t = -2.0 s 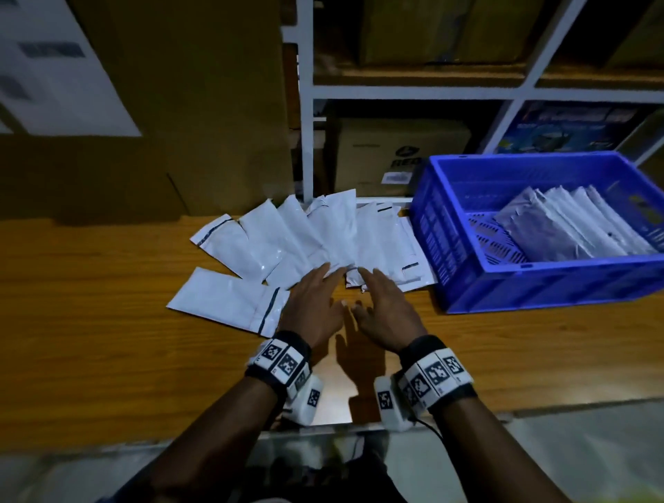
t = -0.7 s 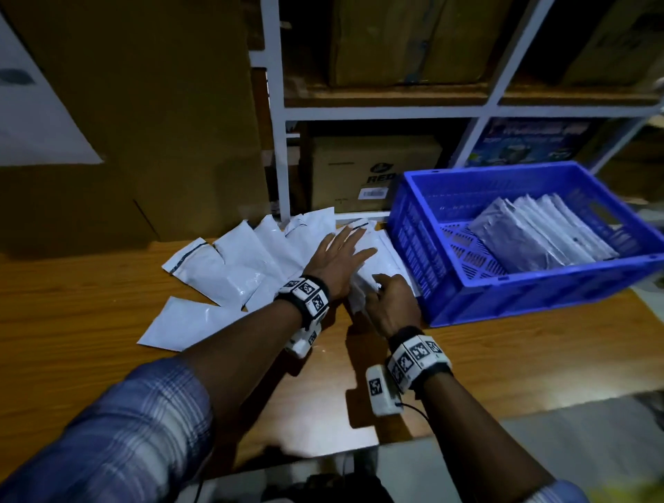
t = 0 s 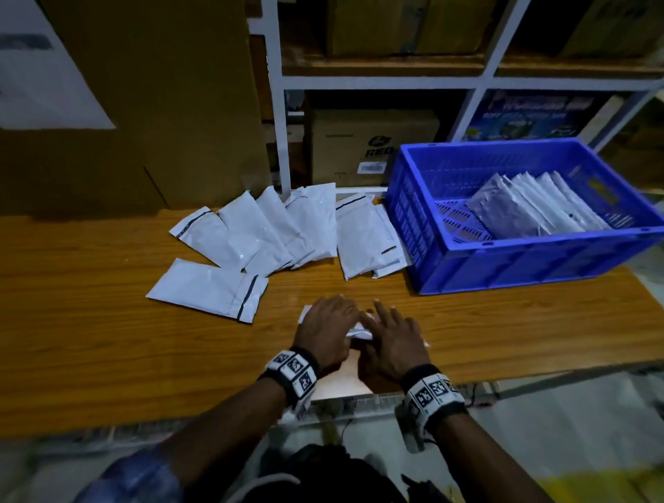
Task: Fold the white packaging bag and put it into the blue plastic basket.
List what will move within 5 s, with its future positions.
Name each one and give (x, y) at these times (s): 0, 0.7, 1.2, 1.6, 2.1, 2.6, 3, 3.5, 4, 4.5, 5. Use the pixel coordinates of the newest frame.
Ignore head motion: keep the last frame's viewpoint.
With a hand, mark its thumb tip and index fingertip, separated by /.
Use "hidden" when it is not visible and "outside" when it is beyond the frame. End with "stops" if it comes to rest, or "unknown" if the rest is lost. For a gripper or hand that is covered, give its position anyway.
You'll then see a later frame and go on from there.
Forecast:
left hand: (345, 338)/(358, 315) (344, 342)/(341, 314) (345, 344)/(340, 317) (350, 345)/(346, 318) (347, 346)/(347, 319) (349, 342)/(341, 314) (349, 344)/(341, 316) (357, 351)/(355, 324) (347, 340)/(342, 313) (351, 345)/(344, 317) (351, 347)/(345, 316)
right hand: (365, 343)/(361, 307) (355, 348)/(356, 320) (360, 348)/(362, 320) (360, 347)/(361, 321) (361, 351)/(363, 321) (361, 343)/(362, 318) (367, 343)/(372, 315) (364, 335)/(368, 307) (357, 343)/(358, 318) (365, 341)/(365, 313) (364, 341)/(363, 314)

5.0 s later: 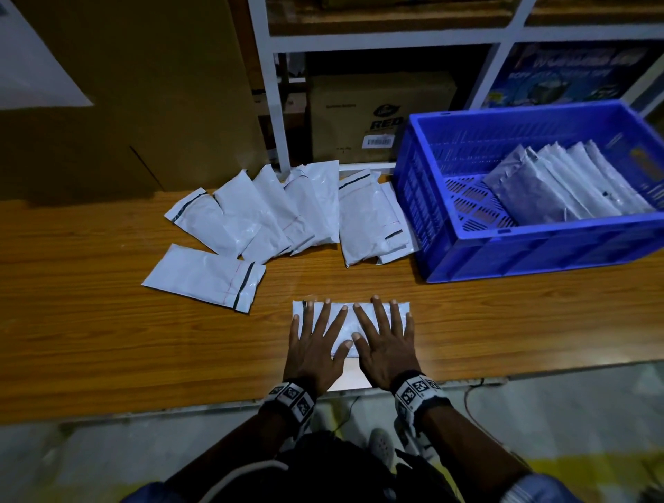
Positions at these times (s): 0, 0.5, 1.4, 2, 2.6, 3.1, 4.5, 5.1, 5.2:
left hand: (347, 341)/(341, 307) (348, 342)/(339, 308) (321, 345)/(332, 322) (342, 334)/(337, 306) (338, 337)/(334, 308) (338, 347)/(335, 315) (342, 343)/(336, 311) stops
right hand: (360, 335)/(360, 305) (365, 348)/(356, 299) (366, 351)/(356, 304) (351, 334)/(354, 307) (352, 345)/(352, 316) (353, 342)/(355, 311) (350, 345)/(346, 313) (359, 341)/(358, 312) (358, 340)/(357, 311)

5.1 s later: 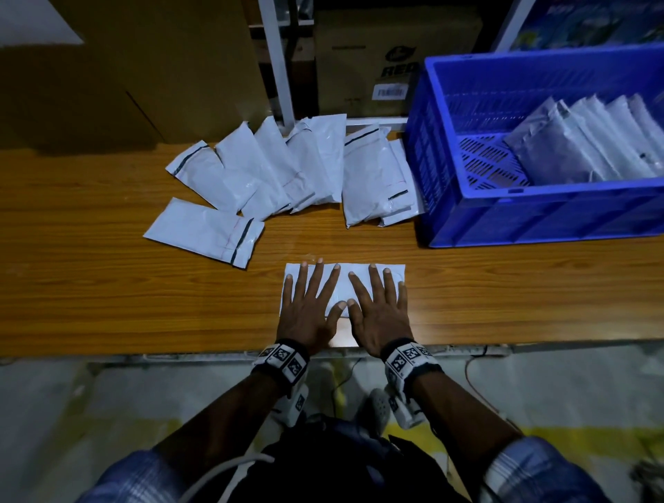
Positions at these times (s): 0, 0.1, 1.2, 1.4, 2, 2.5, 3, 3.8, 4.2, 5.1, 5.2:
white packaging bag: (343, 289) (344, 289) (336, 280) (325, 272) (343, 159) (551, 62) (550, 152) (550, 164) (549, 173) (565, 156) (571, 145)
left hand: (340, 301)/(333, 268) (338, 302)/(333, 269) (332, 295)/(331, 256) (313, 293)/(320, 250) (320, 171)/(346, 122) (499, 70)/(526, 57) (534, 116)/(537, 120) (536, 122)/(550, 112) (537, 148)/(535, 132) (541, 124)/(533, 118) (554, 94)/(547, 92)
right hand: (354, 301)/(355, 273) (354, 300)/(355, 272) (354, 311)/(340, 261) (343, 283)/(328, 247) (383, 177)/(363, 119) (556, 104)/(558, 62) (560, 140)/(555, 134) (538, 150)/(538, 146) (539, 149)/(537, 156) (551, 121)/(553, 137) (558, 103)/(555, 105)

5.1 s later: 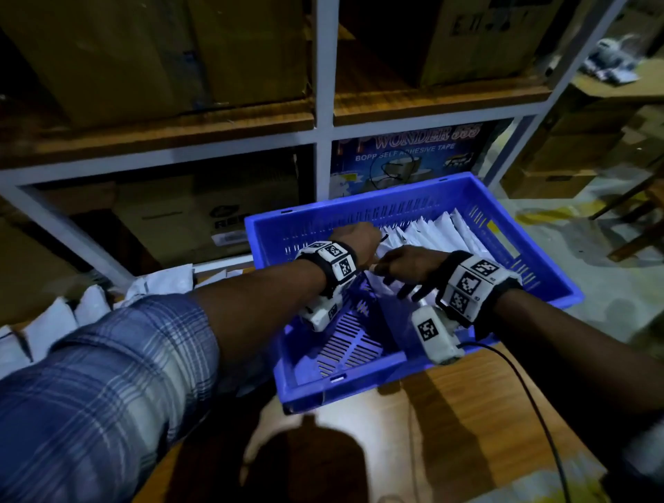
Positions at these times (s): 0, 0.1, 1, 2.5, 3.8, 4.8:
white packaging bag: (399, 295) (393, 296) (356, 305) stops
white packaging bag: hidden hidden (167, 358) (198, 455) outside outside
left hand: (375, 260)/(367, 253) (369, 243)/(365, 239) (93, 449)/(104, 400) (144, 494)/(169, 458) outside/(154, 487) outside/(156, 501)
right hand: (374, 270)/(384, 278) (368, 260)/(372, 255) (102, 448)/(133, 393) outside/(190, 468) outside/(172, 491) outside/(179, 495)

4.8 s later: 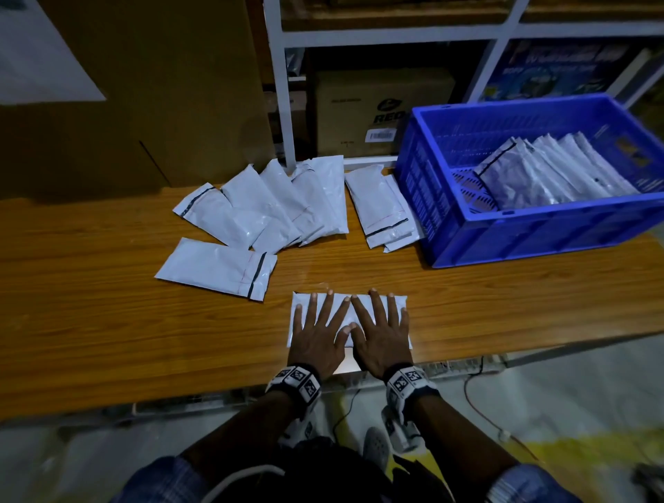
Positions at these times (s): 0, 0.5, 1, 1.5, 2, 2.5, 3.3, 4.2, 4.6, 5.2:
white packaging bag: (349, 319) (348, 319) (347, 322) (347, 321) (346, 321) (347, 321) (349, 320) (349, 302) (354, 299) (349, 317)
left hand: (345, 326)/(343, 298) (344, 327)/(341, 300) (349, 333)/(341, 303) (338, 329)/(332, 299) (348, 329)/(340, 299) (350, 338)/(342, 305) (342, 334)/(337, 304) (339, 312)/(329, 282) (329, 321)/(335, 299) (348, 326)/(342, 298)
right hand: (356, 324)/(358, 298) (359, 329)/(362, 300) (359, 329)/(360, 300) (352, 332)/(350, 304) (361, 324)/(359, 293) (358, 328)/(356, 300) (357, 329)/(353, 302) (375, 296)/(367, 278) (373, 311)/(364, 285) (355, 328)/(354, 300)

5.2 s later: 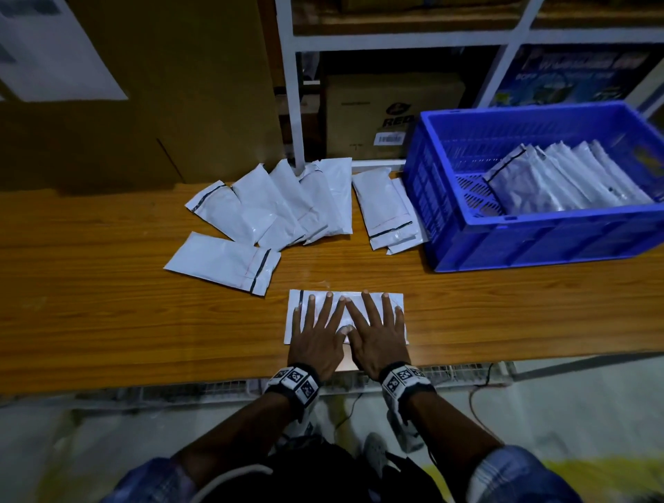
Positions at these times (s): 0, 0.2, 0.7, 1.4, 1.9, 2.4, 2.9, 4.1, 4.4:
white packaging bag: (345, 316) (346, 317) (345, 318) (344, 316) (344, 316) (344, 316) (342, 316) (348, 305) (341, 298)
left hand: (344, 325)/(340, 297) (342, 326)/(339, 299) (342, 330)/(337, 303) (340, 323)/(334, 297) (344, 330)/(342, 302) (335, 324)/(332, 295) (335, 329)/(331, 299) (340, 318)/(339, 290) (321, 317)/(333, 278)
right hand: (350, 327)/(351, 300) (353, 327)/(351, 300) (353, 327)/(352, 301) (355, 322)/(364, 295) (354, 320)/(360, 293) (348, 325)/(348, 298) (350, 325)/(348, 297) (365, 335)/(350, 292) (359, 318)/(339, 281)

